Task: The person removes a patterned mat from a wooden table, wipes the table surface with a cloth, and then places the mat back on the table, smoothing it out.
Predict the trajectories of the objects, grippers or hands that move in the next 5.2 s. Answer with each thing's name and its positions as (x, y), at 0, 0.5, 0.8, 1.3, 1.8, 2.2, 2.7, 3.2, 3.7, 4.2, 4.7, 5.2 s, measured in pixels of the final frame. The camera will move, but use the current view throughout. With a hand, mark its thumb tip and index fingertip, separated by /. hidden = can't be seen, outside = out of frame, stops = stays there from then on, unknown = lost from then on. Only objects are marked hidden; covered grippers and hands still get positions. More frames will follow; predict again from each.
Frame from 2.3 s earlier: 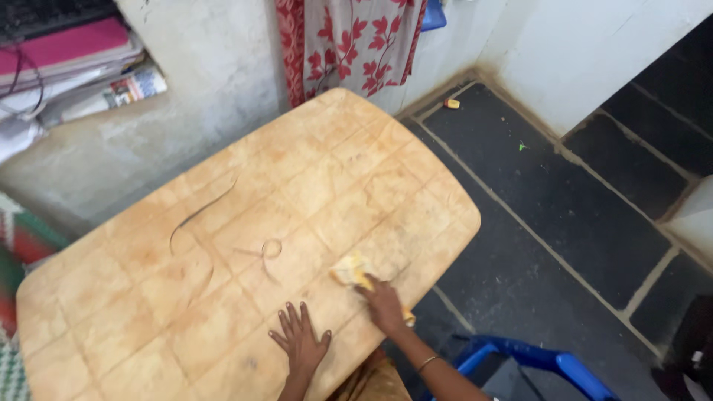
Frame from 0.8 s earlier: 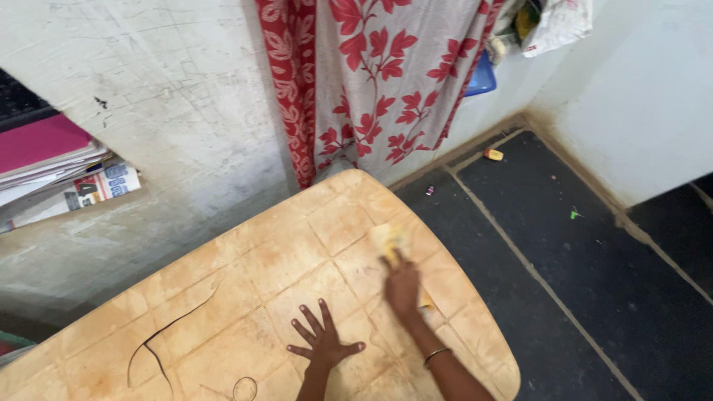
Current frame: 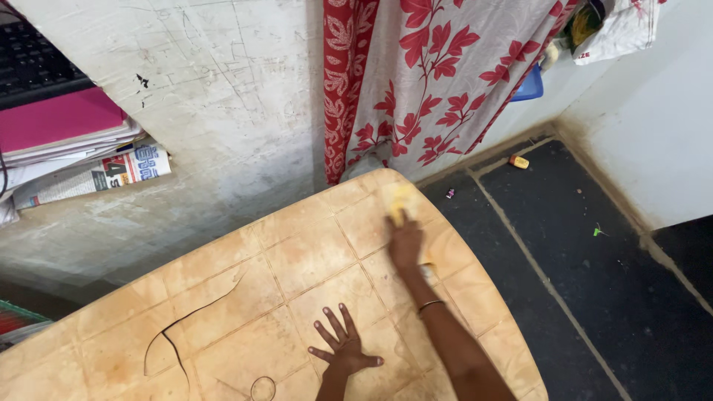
yellow and white cloth: (400, 208) (259, 257) (394, 182) (465, 239) (490, 270) (456, 335) (517, 353) outside outside outside outside outside
left hand: (387, 364)/(339, 308) (384, 365)/(341, 311) (385, 363)/(337, 308) (384, 358)/(337, 305) (383, 357)/(337, 303) (383, 355)/(336, 302) (377, 350)/(340, 306) outside outside outside outside outside
right hand: (395, 235)/(386, 218) (292, 276)/(268, 270) (392, 210)/(384, 193) (433, 253)/(444, 237) (455, 285)/(472, 268) (420, 358)/(439, 338) (480, 375)/(494, 354) outside outside outside outside outside

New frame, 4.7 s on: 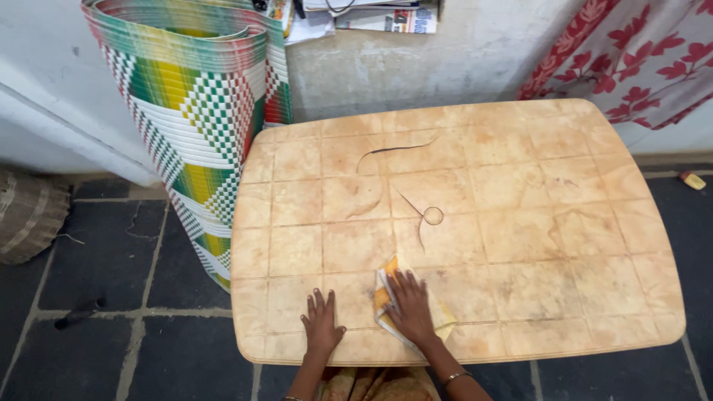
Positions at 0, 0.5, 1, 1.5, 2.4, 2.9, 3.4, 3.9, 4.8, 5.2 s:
yellow and white cloth: (397, 296) (406, 301) (247, 328) (350, 305) (360, 214) (278, 193) (271, 159) (287, 132) (267, 201) (267, 166)
left hand: (344, 329)/(330, 291) (280, 350)/(262, 317) (244, 355)/(230, 322) (252, 340)/(239, 304) (259, 243)/(243, 224) (255, 235)/(238, 216) (255, 230)/(239, 213) (257, 233)/(240, 216) stops
right hand: (387, 307)/(390, 277) (393, 308)/(407, 286) (246, 353)/(246, 323) (336, 309)/(351, 288) (349, 227)/(360, 206) (276, 209)/(278, 187) (262, 170)/(267, 151) (281, 144)/(285, 127) (263, 215)/(262, 192) (260, 184)/(259, 161)

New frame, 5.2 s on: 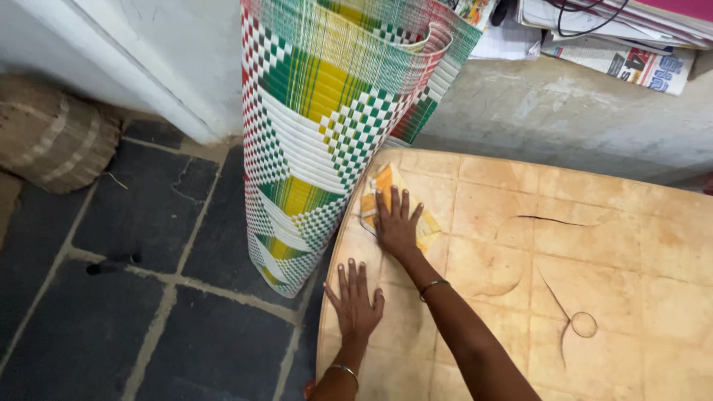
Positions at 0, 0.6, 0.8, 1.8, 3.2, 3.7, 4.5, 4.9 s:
yellow and white cloth: (388, 200) (360, 292) (354, 326) outside (583, 281) (555, 185) (674, 237) (598, 280)
left hand: (375, 288)/(357, 262) (338, 340)/(319, 321) (341, 382)/(319, 359) outside (513, 308)/(497, 278) (512, 307)/(495, 275) (508, 306)/(492, 276) (512, 302)/(497, 272)
right hand: (374, 220)/(380, 193) (350, 310)/(350, 278) (343, 351)/(344, 317) outside (572, 296)/(587, 269) (536, 198)/(548, 178) (648, 239)/(673, 223) (579, 293)/(598, 270)

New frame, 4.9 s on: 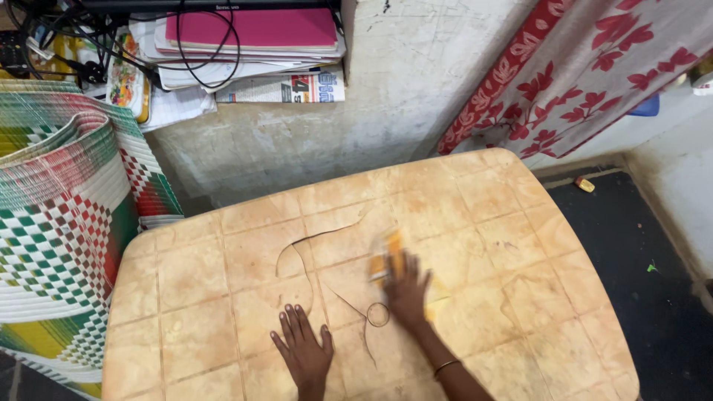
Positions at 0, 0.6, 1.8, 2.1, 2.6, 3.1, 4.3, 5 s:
yellow and white cloth: (394, 264) (450, 334) (546, 373) (597, 334) (498, 298) (558, 214) (589, 247) (630, 313)
left hand: (323, 326)/(296, 306) (337, 378)/(316, 352) outside/(445, 370) (472, 346)/(459, 317) (481, 317)/(462, 282) (483, 325)/(444, 265) (479, 320)/(444, 260) (486, 316)/(455, 258)
right hand: (385, 283)/(390, 255) (438, 360)/(442, 330) (534, 394)/(550, 367) (575, 345)/(599, 326) (496, 316)/(494, 289) (540, 230)/(553, 211) (571, 251)/(590, 238) (611, 319)/(637, 309)

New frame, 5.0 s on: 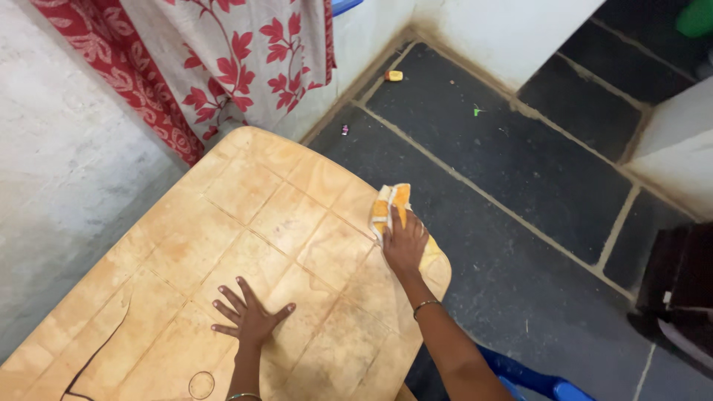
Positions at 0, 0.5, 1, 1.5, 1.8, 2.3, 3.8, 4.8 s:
yellow and white cloth: (393, 214) (403, 292) outside (383, 316) (390, 300) (366, 349) outside outside
left hand: (296, 307)/(237, 280) (318, 389)/(279, 351) outside outside outside outside outside outside
right hand: (385, 230)/(395, 207) (387, 317)/(402, 291) outside (373, 347)/(381, 318) (377, 329)/(386, 301) (354, 386)/(363, 355) outside outside

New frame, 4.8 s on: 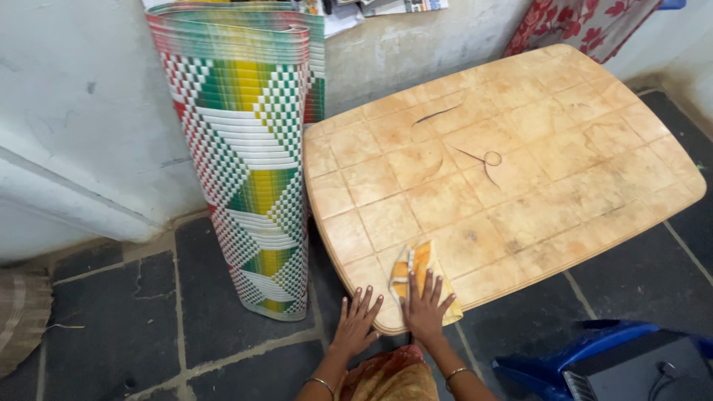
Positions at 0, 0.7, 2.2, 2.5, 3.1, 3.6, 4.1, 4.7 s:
yellow and white cloth: (417, 276) (348, 234) (315, 114) (290, 100) (280, 178) (331, 228) (380, 260) (462, 256)
patterned woven mat: (247, 156) (247, 156) (248, 131) (239, 142) (229, 194) (261, 205) (303, 216) (345, 239)
left hand: (380, 336)/(380, 295) (337, 291)/(324, 256) (240, 67)/(234, 47) (236, 86)/(231, 65) (238, 186)/(194, 118) (338, 276)/(306, 213) (360, 275)/(315, 253) (356, 307)/(330, 294)
right hand: (402, 298)/(413, 272) (336, 259)/(343, 229) (311, 105)/(325, 81) (281, 90)/(268, 44) (267, 146)/(282, 136) (324, 175)/(350, 185) (365, 206)/(389, 209) (455, 185)/(468, 190)

